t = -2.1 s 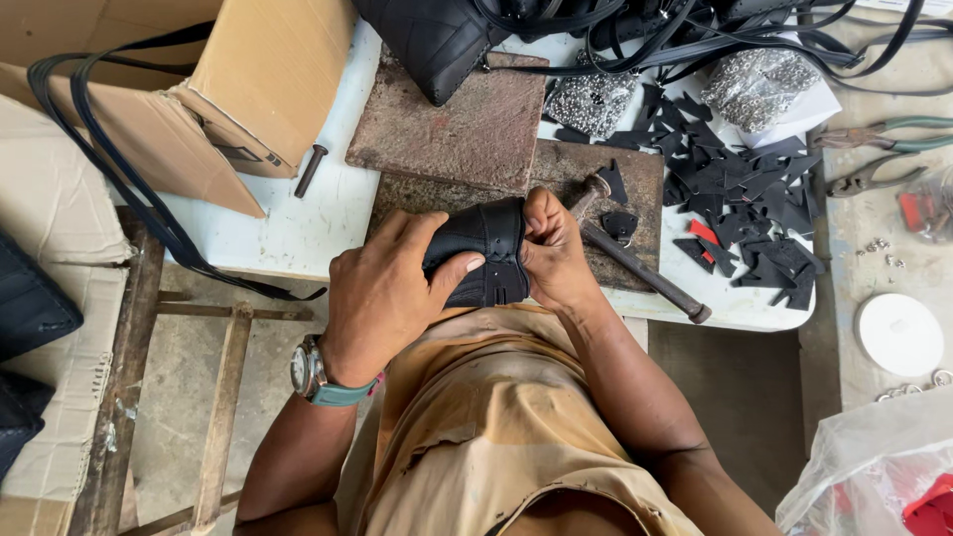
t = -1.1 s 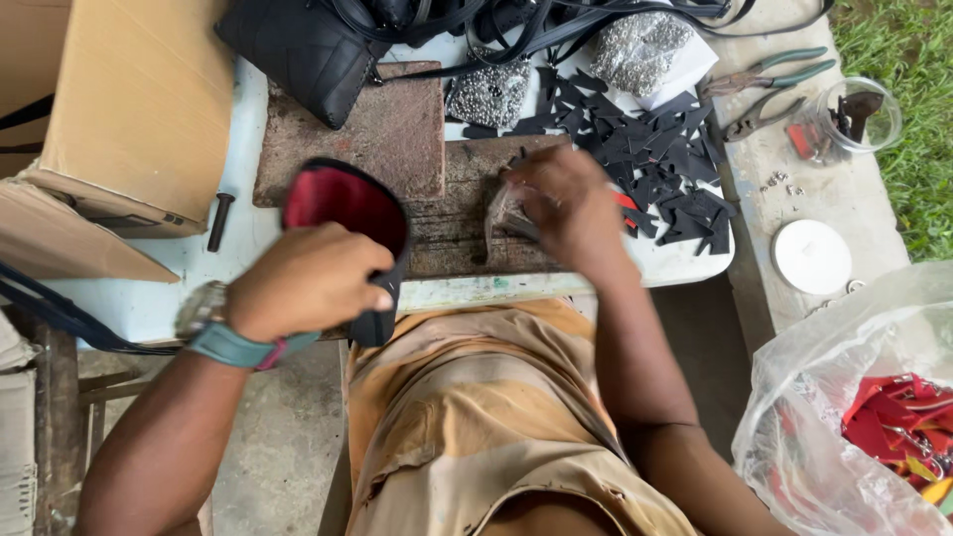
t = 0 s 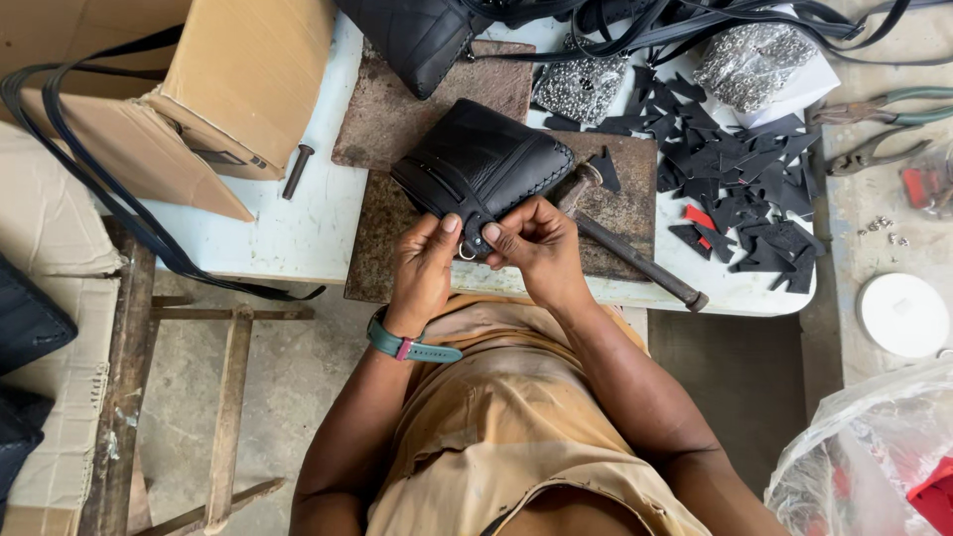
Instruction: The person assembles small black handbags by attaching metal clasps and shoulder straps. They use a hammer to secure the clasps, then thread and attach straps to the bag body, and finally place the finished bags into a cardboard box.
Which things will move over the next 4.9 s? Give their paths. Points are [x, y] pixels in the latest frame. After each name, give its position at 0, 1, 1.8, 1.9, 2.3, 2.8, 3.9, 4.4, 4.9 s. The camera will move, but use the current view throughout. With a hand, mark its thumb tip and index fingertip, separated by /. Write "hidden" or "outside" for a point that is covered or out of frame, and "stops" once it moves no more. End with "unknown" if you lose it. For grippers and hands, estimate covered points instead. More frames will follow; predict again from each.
small black handbag with red lining: [481, 167] [465, 171] [486, 157] [488, 155] [497, 157] [517, 161] [490, 167] [495, 186] [502, 199]
black leather tab with metal ring: [475, 235] [447, 232] [462, 207] [466, 205] [484, 206] [502, 217] hidden hidden [461, 198]
left hand: [452, 215]/[450, 250] [433, 216]/[436, 198] [446, 191]/[453, 174] [450, 187]/[456, 172] [473, 188]/[479, 171] [494, 200]/[498, 192] [524, 232]/[518, 219] [539, 258]/[527, 252] [442, 175]/[460, 159]
right hand: [486, 230]/[501, 233] [593, 89]/[592, 91] [644, 85]/[641, 90] [636, 118]/[633, 117] [594, 175]/[588, 168] [526, 232]/[528, 215] [532, 227]/[554, 199] [540, 243]/[562, 211] [514, 197]/[542, 134]

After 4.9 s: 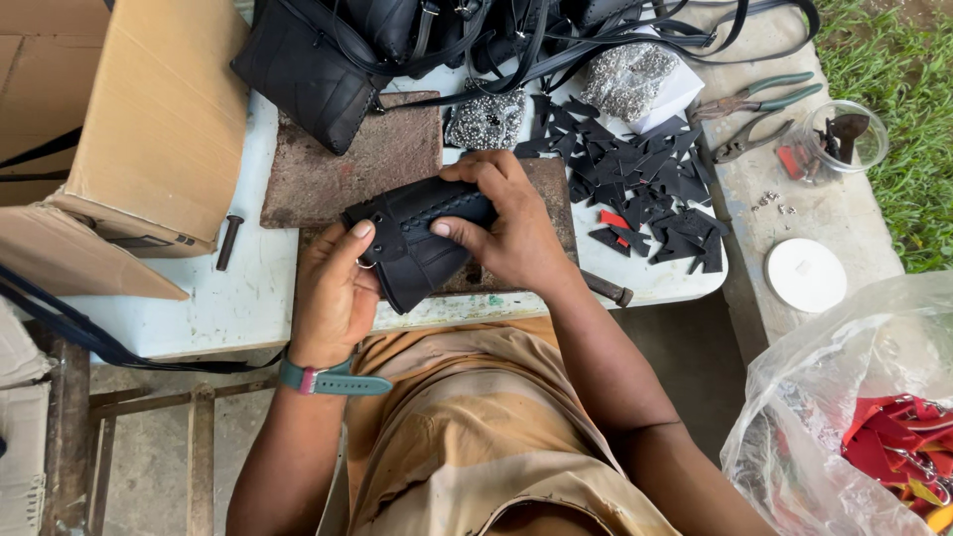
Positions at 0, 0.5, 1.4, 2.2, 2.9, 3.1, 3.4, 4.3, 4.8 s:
small black handbag with red lining: [421, 235] [404, 235] [404, 231] [415, 242] [426, 222] [435, 226] [443, 223] [483, 202] [485, 203]
black leather tab with metal ring: [380, 241] [357, 240] [360, 231] [361, 251] [379, 236] [380, 233] [402, 237] [470, 239] [474, 242]
left hand: [361, 222]/[378, 205] [387, 250]/[379, 230] [353, 235]/[368, 223] [382, 272]/[378, 230] [403, 252]/[390, 220] [403, 252]/[398, 222] [425, 252]/[411, 216] [475, 263]/[463, 248] [476, 265]/[463, 255]
right hand: [429, 232]/[443, 171] [413, 231]/[427, 174] [410, 226]/[419, 167] [494, 113]/[515, 110] [548, 131]/[542, 124] [532, 205]/[533, 202] [471, 276]/[480, 265] [497, 261]/[524, 238] [498, 259]/[527, 238]

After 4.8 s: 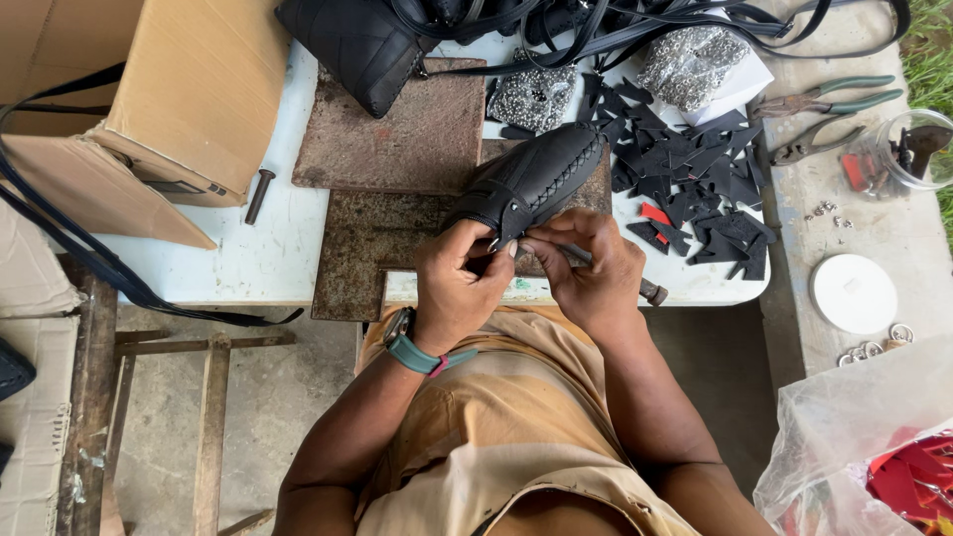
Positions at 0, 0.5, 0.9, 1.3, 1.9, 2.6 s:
small black handbag with red lining: [526, 183] [520, 216] [408, 348] [372, 375] [359, 330] [364, 343]
black leather tab with metal ring: [509, 222] [514, 241] [395, 257] [397, 298] [382, 285] [385, 283]
short metal bolt punch: [259, 195] [259, 195] [259, 195] [259, 195] [277, 178] [336, 276]
left hand: [508, 247]/[496, 235] [503, 268]/[512, 236] [359, 271]/[402, 237] [363, 305]/[403, 295] [275, 181]/[276, 178] [363, 287]/[360, 274]
right hand: [532, 243]/[566, 224] [534, 263]/[561, 201] [513, 419]/[462, 334] [430, 428]/[389, 381] [397, 356]/[368, 322] [383, 353]/[353, 320]

